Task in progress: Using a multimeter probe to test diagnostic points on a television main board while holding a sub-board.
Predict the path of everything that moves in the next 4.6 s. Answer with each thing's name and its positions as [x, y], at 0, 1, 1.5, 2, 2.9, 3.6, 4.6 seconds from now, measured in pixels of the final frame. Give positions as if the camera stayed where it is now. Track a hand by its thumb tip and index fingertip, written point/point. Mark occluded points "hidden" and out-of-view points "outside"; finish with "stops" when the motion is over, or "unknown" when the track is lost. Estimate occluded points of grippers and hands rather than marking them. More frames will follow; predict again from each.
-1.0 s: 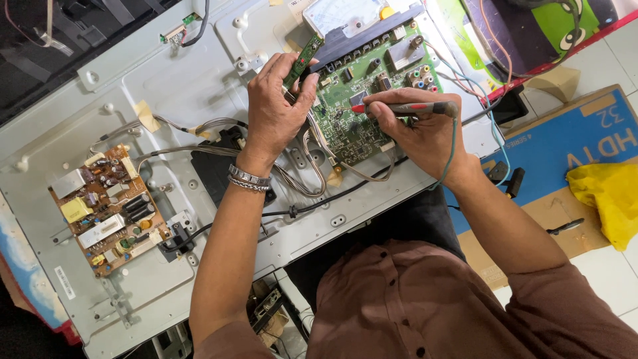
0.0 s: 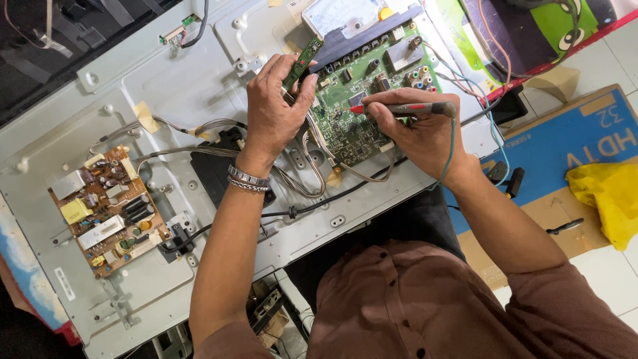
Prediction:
red and gray multimeter probe: [403, 108] [403, 108] [405, 108] [403, 108] [441, 93] [456, 107] [436, 144]
right hand: [374, 112]/[367, 99] [374, 112]/[368, 99] [376, 113]/[369, 99] [375, 112]/[369, 99] [414, 103]/[406, 83] [438, 100]/[424, 87] [408, 138]/[405, 123]

